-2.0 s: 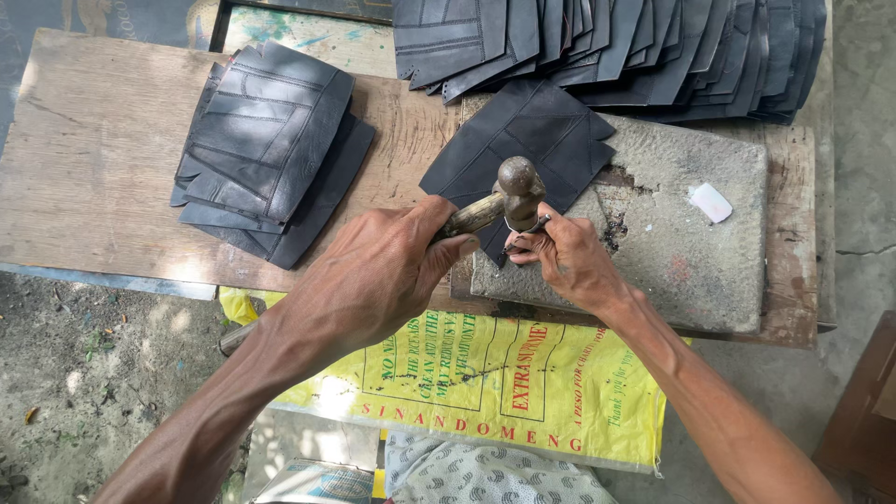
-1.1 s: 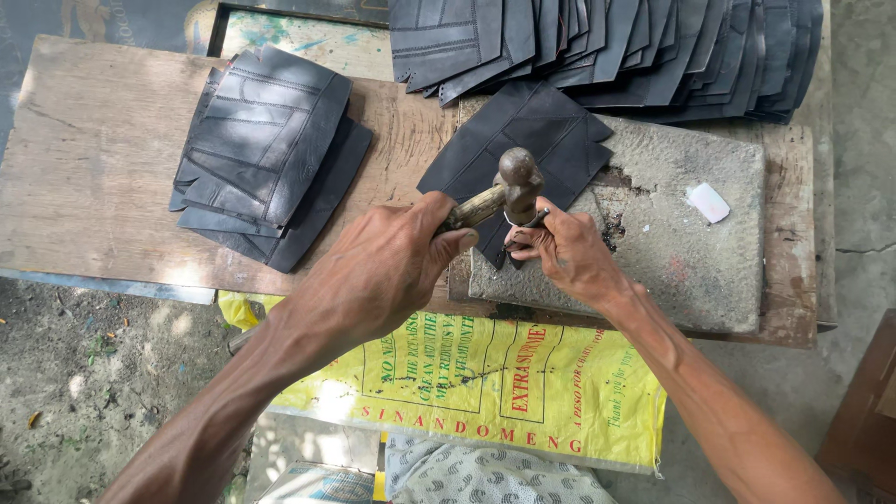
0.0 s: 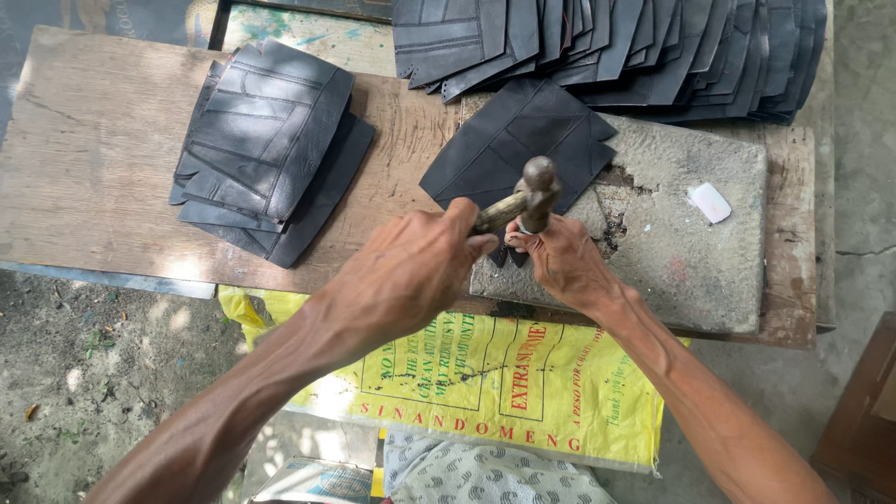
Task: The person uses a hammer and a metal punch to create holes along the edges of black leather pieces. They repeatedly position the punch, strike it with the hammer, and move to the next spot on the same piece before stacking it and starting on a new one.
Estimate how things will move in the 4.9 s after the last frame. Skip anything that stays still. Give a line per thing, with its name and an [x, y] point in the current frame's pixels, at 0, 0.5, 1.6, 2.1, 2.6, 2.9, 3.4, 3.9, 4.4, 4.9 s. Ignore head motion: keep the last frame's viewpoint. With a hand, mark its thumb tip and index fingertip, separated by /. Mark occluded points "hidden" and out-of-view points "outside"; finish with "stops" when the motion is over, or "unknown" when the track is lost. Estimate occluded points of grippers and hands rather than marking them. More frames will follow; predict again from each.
ball-peen hammer with wooden handle: [490, 217] [471, 215] [471, 229] [462, 233] [459, 235] [457, 212] [475, 218] [528, 194] [476, 228] [479, 226]
thin metal punch: [524, 233] [529, 225] [560, 231] [539, 242] [537, 243] [527, 240] [523, 243] stops
left hand: [493, 244]/[461, 252] [465, 242]/[432, 255] [461, 254]/[435, 263] [456, 254]/[436, 255] [448, 251]/[432, 258] [455, 235]/[425, 247] [482, 247]/[446, 250] [519, 240]/[522, 201] [480, 253]/[440, 263] [478, 252]/[440, 257]
right hand: [514, 240]/[514, 234] [532, 218]/[521, 227] [553, 226]/[545, 237] [535, 241]/[529, 246] [528, 239]/[522, 248] [526, 237]/[516, 242] [516, 242]/[509, 242] [519, 254]/[521, 257] [518, 236]/[509, 236] [514, 238]/[508, 236]

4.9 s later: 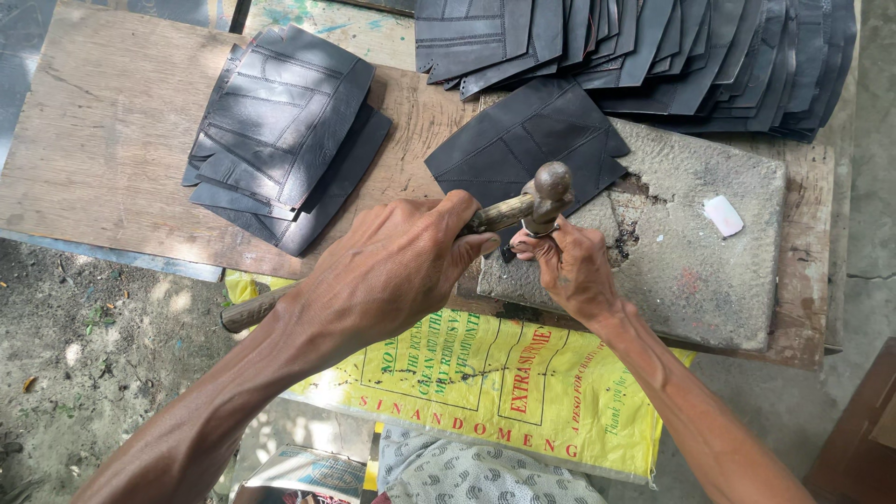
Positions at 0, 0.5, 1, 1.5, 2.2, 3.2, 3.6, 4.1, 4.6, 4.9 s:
ball-peen hammer with wooden handle: [493, 217] [514, 230] [491, 217] [565, 180] [497, 202] [417, 206] [425, 182] [423, 82] [442, 70] [427, 47]
thin metal punch: [531, 241] [536, 237] [541, 233] [543, 231] [547, 227] [517, 333] [537, 376] [605, 248] [546, 234] [545, 235]
black leather piece: [526, 154] [526, 154] [526, 154] [526, 154] [526, 154] [530, 167] [530, 164] [484, 166] [489, 154] [506, 159]
left hand: [491, 244]/[451, 246] [509, 255]/[472, 252] [486, 245]/[451, 246] [551, 225]/[540, 198] [490, 230]/[453, 238] [441, 212]/[423, 214] [459, 193]/[436, 168] [421, 120]/[420, 93] [438, 95]/[433, 69] [448, 71]/[414, 65]
right hand: [524, 232]/[518, 230] [533, 238]/[528, 241] [536, 230]/[528, 228] [537, 242]/[535, 243] [537, 225]/[535, 230] [499, 324]/[487, 328] [555, 394]/[528, 393] [603, 248]/[591, 248] [539, 232]/[534, 240] [542, 232]/[534, 239]

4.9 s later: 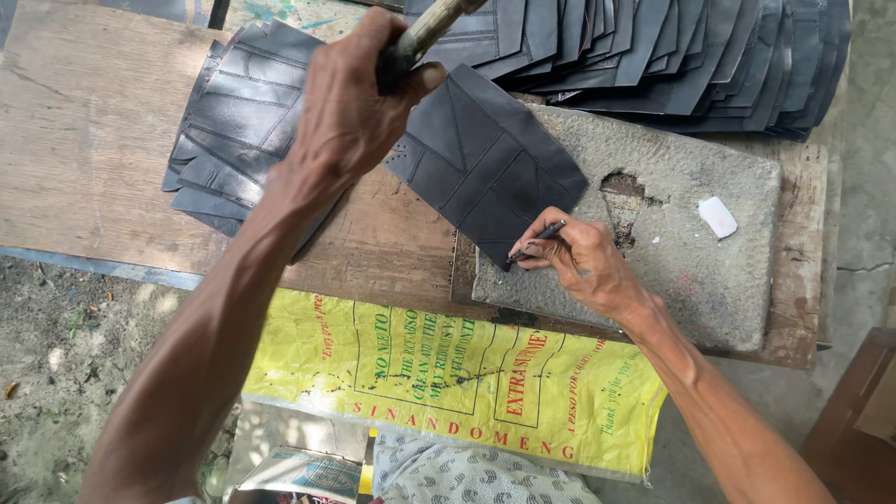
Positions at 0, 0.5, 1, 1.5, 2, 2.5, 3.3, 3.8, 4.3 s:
ball-peen hammer with wooden handle: [413, 45] [446, 168] [488, 233] [499, 242] [491, 231] [587, 211] [492, 226] [509, 223] [607, 208]
left hand: [436, 70]/[400, 64] [450, 194]/[422, 200] [496, 265]/[459, 257] [493, 266]/[454, 272] [486, 261]/[446, 266] [565, 282]/[538, 230] [485, 258]/[447, 262] [501, 252]/[459, 251] [591, 267]/[563, 232]

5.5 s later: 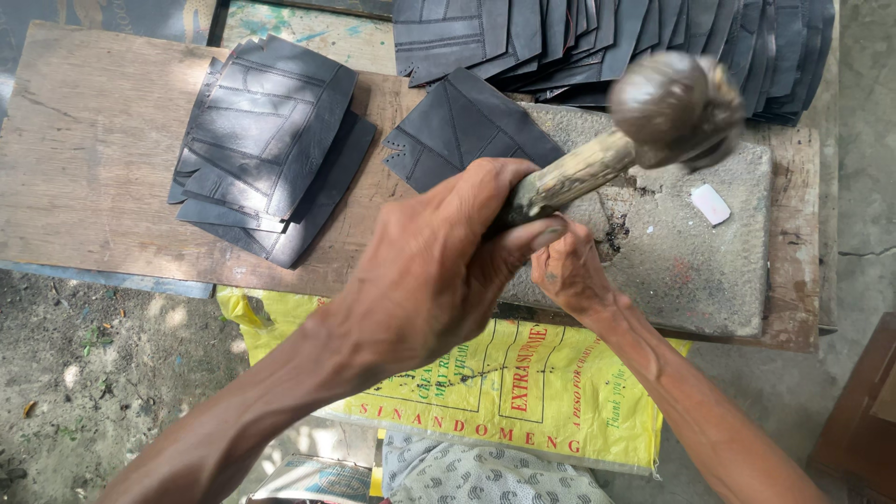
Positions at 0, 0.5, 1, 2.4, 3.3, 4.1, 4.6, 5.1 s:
ball-peen hammer with wooden handle: hidden [460, 217] [448, 224] [428, 186] [450, 234] [478, 235] [446, 225] [457, 217]
thin metal punch: hidden [561, 229] [525, 235] stops
left hand: [544, 229]/[528, 198] [451, 244]/[424, 246] [449, 241]/[427, 244] [464, 209]/[424, 220] [479, 253]/[441, 257] [504, 242]/[482, 244] [471, 245]/[433, 256] [483, 234]/[448, 239]
right hand: [528, 231]/[529, 230] [563, 223]/[555, 231] [519, 234]/[513, 240] [520, 240]/[505, 245] [517, 234]/[510, 238] [519, 245]/[514, 243] [518, 229]/[510, 231] [516, 238]/[508, 240]

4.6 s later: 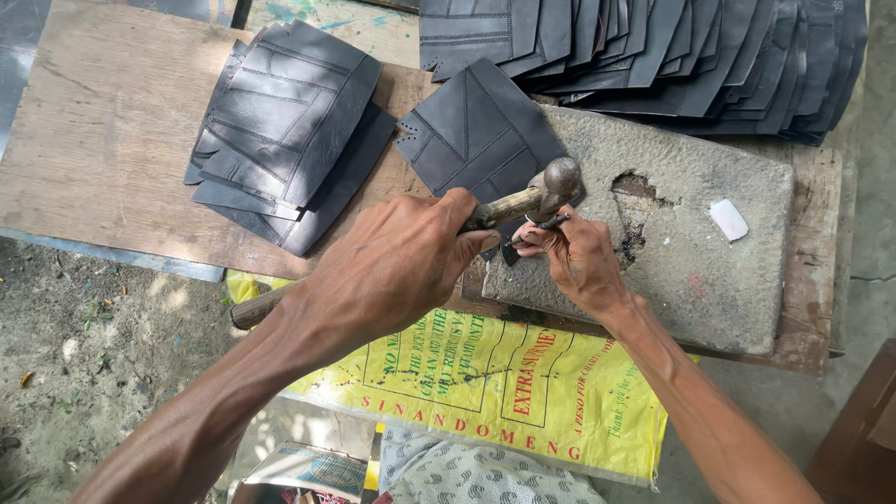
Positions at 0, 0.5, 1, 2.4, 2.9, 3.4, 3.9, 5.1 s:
ball-peen hammer with wooden handle: [493, 211] [514, 200] [506, 224] [507, 232] [340, 264] [323, 253] stops
thin metal punch: [538, 231] [536, 233] hidden hidden [554, 233] [525, 385] [556, 286] [588, 291]
black leather piece: [484, 150] [484, 150] [484, 150] [484, 150] [484, 150] [484, 136] outside outside
black leather piece: [290, 116] [290, 116] [290, 116] [290, 116] [290, 116] [290, 116] [290, 116] [401, 59]
left hand: [491, 239]/[451, 249] [505, 229]/[468, 232] [495, 248]/[454, 250] [484, 263]/[459, 263] [395, 250]/[381, 218] [463, 200]/[453, 172] [400, 32]/outside [362, 60]/[354, 25]
right hand: [533, 228]/[525, 229] [531, 236]/[522, 238] [527, 238]/[521, 230] [531, 228]/[526, 233] [556, 218]/[538, 234] [512, 368]/[539, 379] [564, 269]/[552, 281] [598, 277]/[583, 293]

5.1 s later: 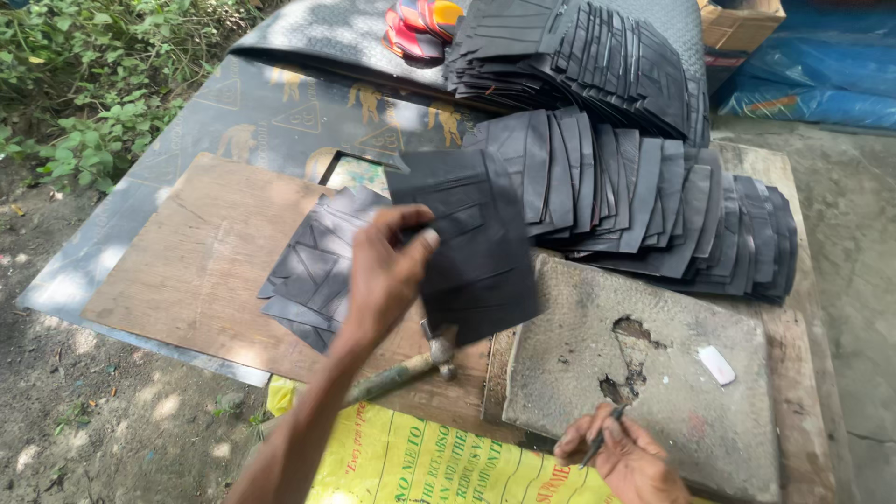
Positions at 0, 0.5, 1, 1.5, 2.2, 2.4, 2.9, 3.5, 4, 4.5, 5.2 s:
ball-peen hammer with wooden handle: [381, 382] [381, 382] [381, 382] [381, 382] [382, 396] [384, 392] [396, 383] [601, 380] [555, 363] [586, 366] [573, 362]
thin metal punch: [602, 435] [633, 417] [632, 417] [606, 392] [572, 383] [571, 384] [570, 385] [570, 378] [571, 372] [564, 377] [571, 375]
black leather piece: [465, 245] [580, 321] [591, 284] [567, 320] [583, 316] stops
left hand: [432, 240]/[430, 217] [499, 329]/[494, 311] [525, 352]/[517, 314] [517, 373]/[510, 340] [435, 353]/[430, 332] [429, 365]/[415, 344] [431, 373]/[413, 369] [578, 391]/[551, 380] [534, 378]/[501, 384] [563, 383]/[542, 370] [546, 378]/[516, 383]
right hand: [610, 422]/[597, 437] [637, 414]/[626, 408] [635, 417]/[631, 411] [609, 388]/[604, 385] [565, 385]/[561, 387] [564, 383]/[559, 386] [559, 383]/[557, 387] [561, 390]/[564, 386] [565, 376]/[560, 374] [555, 380]/[559, 383] [572, 366]/[564, 373]

